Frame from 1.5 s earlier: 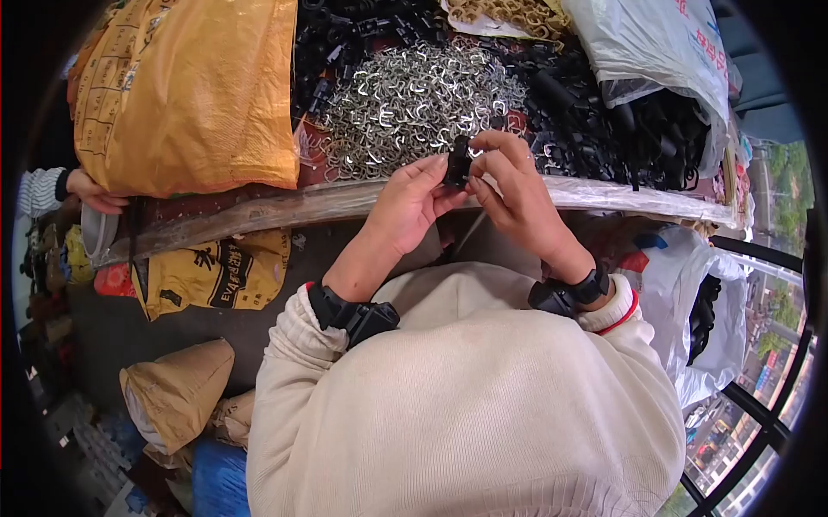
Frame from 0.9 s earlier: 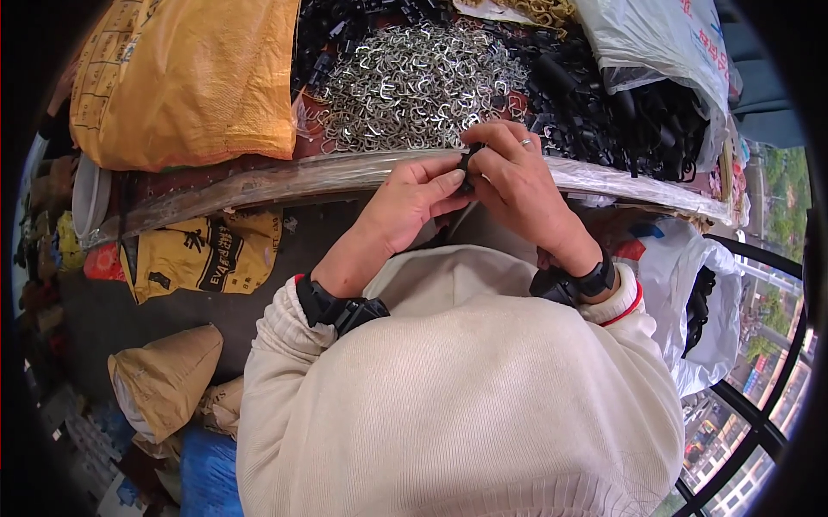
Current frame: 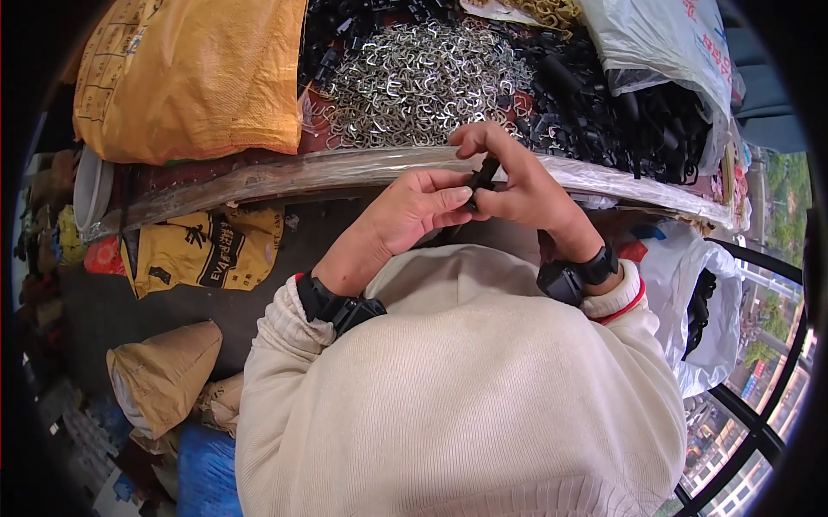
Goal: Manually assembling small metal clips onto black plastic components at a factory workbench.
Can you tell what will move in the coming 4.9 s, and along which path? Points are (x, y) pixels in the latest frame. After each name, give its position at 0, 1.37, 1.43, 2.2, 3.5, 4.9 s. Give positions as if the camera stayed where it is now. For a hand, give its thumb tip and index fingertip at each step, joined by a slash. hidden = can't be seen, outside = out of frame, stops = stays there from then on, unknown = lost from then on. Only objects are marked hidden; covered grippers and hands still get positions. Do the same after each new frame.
black plastic insert: (483, 181) (421, 143) (422, 143) (431, 114) (458, 137) (462, 157)
silver metal clip: hidden hidden hidden (471, 119) (473, 144) (467, 164)
left hand: (462, 186)/(478, 181) (401, 148)/(424, 146) (398, 145)/(422, 144) (408, 120)/(432, 119) (439, 143)/(448, 135) (447, 167)/(458, 162)
right hand: (482, 187)/(471, 154) (463, 125)/(463, 117) (460, 125)/(460, 118) (472, 122)/(473, 136) (478, 146)/(485, 144) (466, 179)/(471, 151)

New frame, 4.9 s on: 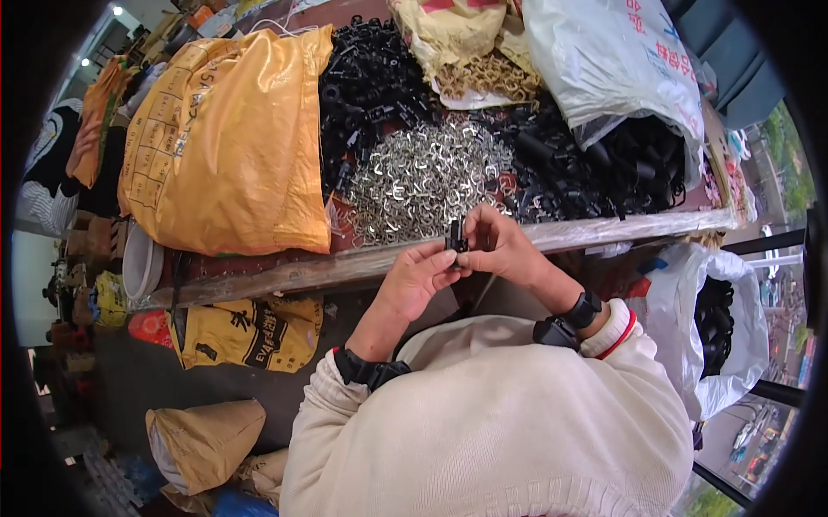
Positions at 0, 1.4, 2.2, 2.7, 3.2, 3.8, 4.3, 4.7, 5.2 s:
black plastic insert: (457, 240) (439, 214) (424, 206) (427, 199) (432, 204) (429, 208) (453, 228) (457, 235) (445, 227)
brass metal clip: hidden hidden (454, 217) (454, 212) (462, 223) (457, 234) (456, 232) (456, 237) (446, 229)
left hand: (446, 251)/(455, 245) (430, 221)/(439, 217) (419, 219)/(428, 213) (423, 210)/(431, 204) (425, 214)/(434, 210) (419, 216)/(432, 211) (440, 236)/(452, 232) (445, 241)/(457, 239) (432, 230)/(447, 230)
right hand: (462, 258)/(463, 235) (486, 86)/(497, 89) (447, 200)/(445, 203) (463, 204)/(458, 197) (461, 230)/(458, 214) (458, 239)/(461, 234) (467, 224)/(466, 228) (463, 230)/(464, 230) (496, 180)/(494, 171)

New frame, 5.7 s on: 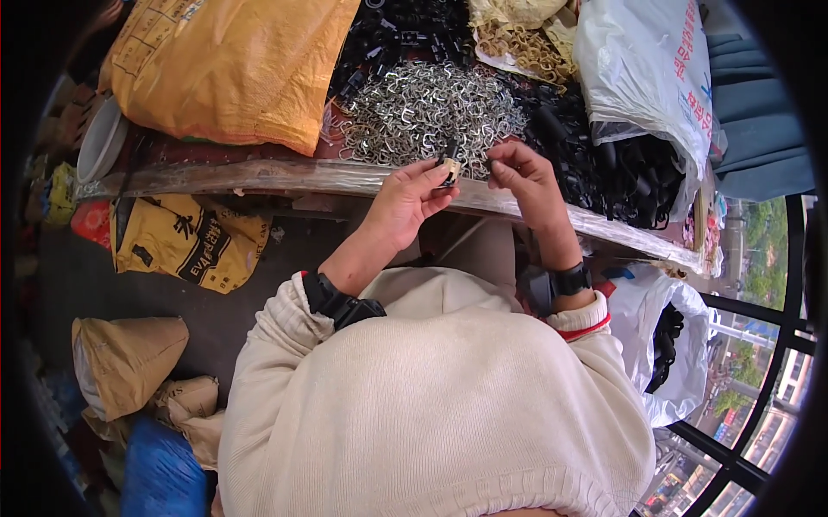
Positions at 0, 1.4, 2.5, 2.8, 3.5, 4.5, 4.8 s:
black plastic insert: (448, 168) (447, 169) (461, 176) (461, 180) (430, 174) (446, 177) (437, 179)
black plastic cylindrical sleeve: hidden (551, 111) (492, 178) (500, 184) (467, 179) (477, 203) (466, 200)
left hand: (440, 168)/(449, 167) (433, 160)/(444, 169) (461, 167)/(463, 168) (459, 171)/(462, 171) (430, 159)/(435, 162) (465, 192)/(440, 135) (456, 196)/(430, 141)
right hand: (494, 167)/(491, 161) (546, 116)/(560, 103) (477, 195)/(484, 166) (482, 201)/(491, 170) (447, 185)/(464, 151) (482, 229)/(467, 148) (472, 236)/(440, 157)

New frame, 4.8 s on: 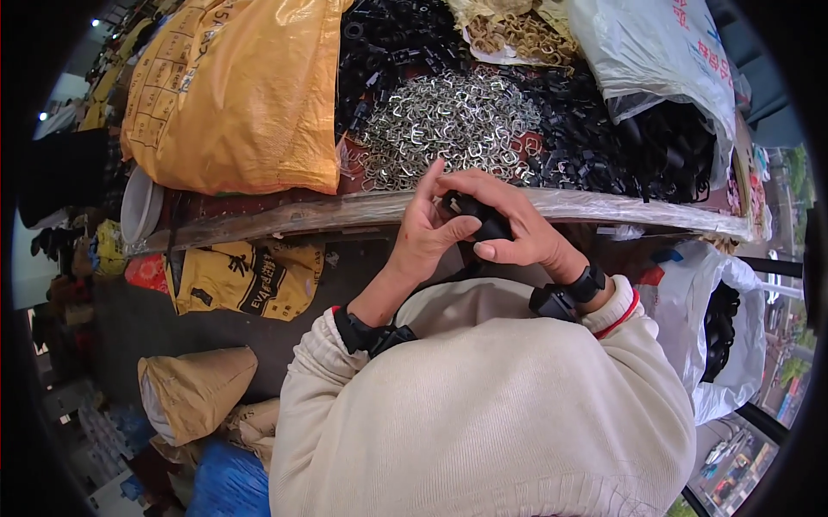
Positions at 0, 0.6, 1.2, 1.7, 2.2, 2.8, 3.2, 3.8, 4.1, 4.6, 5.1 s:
black plastic cylindrical sleeve: (481, 218) (507, 213) (498, 215) (759, 291) hidden hidden hidden hidden hidden hidden hidden
black plastic insert: hidden hidden hidden hidden hidden (356, 120) (400, 186) (460, 179) (483, 178) (464, 179) (466, 174)
left hand: (472, 215)/(442, 162) (501, 213)/(476, 176) (507, 233)/(470, 156) (377, 117)/(363, 92) (368, 116)/(367, 98) (369, 130)/(356, 107) (395, 175)/(389, 165) (455, 165)/(460, 167) (480, 176)/(479, 179) (483, 183)/(483, 175) (480, 173)/(476, 165)
right hand: (485, 259)/(445, 183) (505, 228)/(494, 194) (489, 246)/(489, 179) (751, 282)/(771, 280) (575, 185)/(575, 173) (511, 171)/(511, 166) (509, 177)/(508, 172) (506, 164)/(504, 162) (497, 174)/(494, 164) (492, 177)/(489, 166) (487, 166)/(485, 157)

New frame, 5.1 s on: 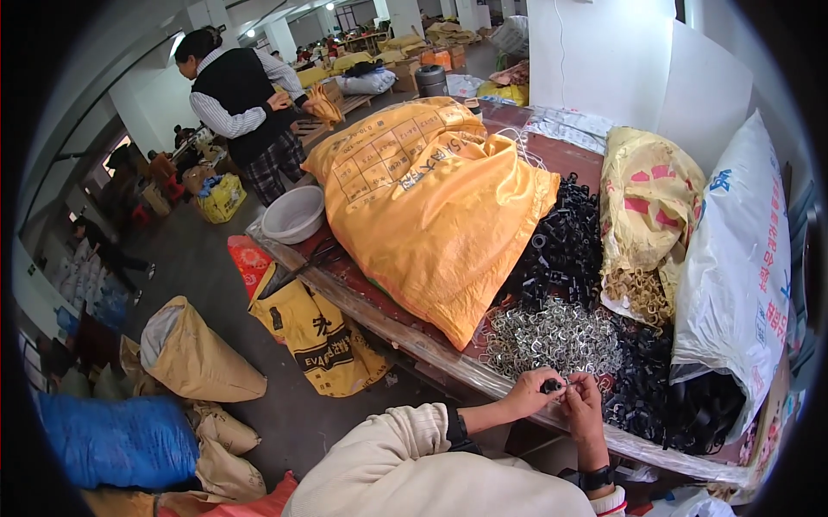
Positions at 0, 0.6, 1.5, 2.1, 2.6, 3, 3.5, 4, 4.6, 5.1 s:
black plastic insert: (551, 385) (550, 381) (546, 381) (545, 376) (546, 380) (542, 382) (548, 382) (545, 379) (540, 388) (558, 366)
left hand: (560, 388)/(561, 382) (563, 385)/(561, 381) (562, 387)/(560, 390) (561, 379)/(558, 384) (562, 383)/(557, 391) (559, 386)/(555, 392) (563, 386)/(558, 393) (558, 385)/(556, 388) (546, 373)/(552, 378) (549, 361)/(559, 367)
right hand: (569, 386)/(570, 379) (572, 384)/(569, 385) (568, 390)/(564, 397) (579, 387)/(583, 384) (563, 399)/(564, 394) (561, 399)/(561, 395) (566, 396)/(567, 394) (567, 392)/(569, 390) (577, 384)/(580, 377) (575, 380)/(585, 359)

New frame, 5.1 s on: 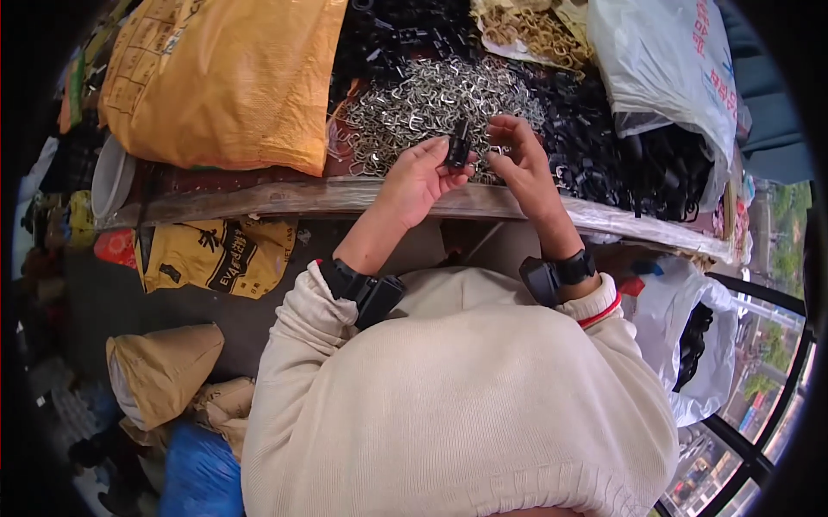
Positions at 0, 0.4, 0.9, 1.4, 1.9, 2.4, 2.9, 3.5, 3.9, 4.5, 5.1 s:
black plastic insert: (459, 143) (461, 180) (468, 188) (442, 182) (427, 184) (454, 173) (458, 173) (443, 172) (453, 168) (457, 170) (438, 169)
silver metal clip: hidden hidden hidden hidden hidden (491, 143) (475, 169) (460, 170) (473, 172) (477, 173) (471, 169)
left hand: (443, 141)/(460, 144) (443, 171)/(465, 172) (454, 193)/(466, 195) (432, 174)/(450, 176) (420, 170)/(434, 175) (444, 168)/(456, 173) (446, 171)/(460, 171) (433, 173)/(447, 168) (444, 174)/(456, 170) (445, 174)/(456, 168) (429, 172)/(441, 168)
right hand: (491, 155)/(494, 124) (475, 188)/(475, 145) (457, 199)/(454, 169) (479, 163)/(479, 144) (481, 155)/(488, 151) (490, 147)/(493, 154) (474, 168)/(473, 173) (462, 171)/(464, 178) (475, 174)/(478, 182) (480, 173)/(483, 182) (473, 174)/(477, 183)

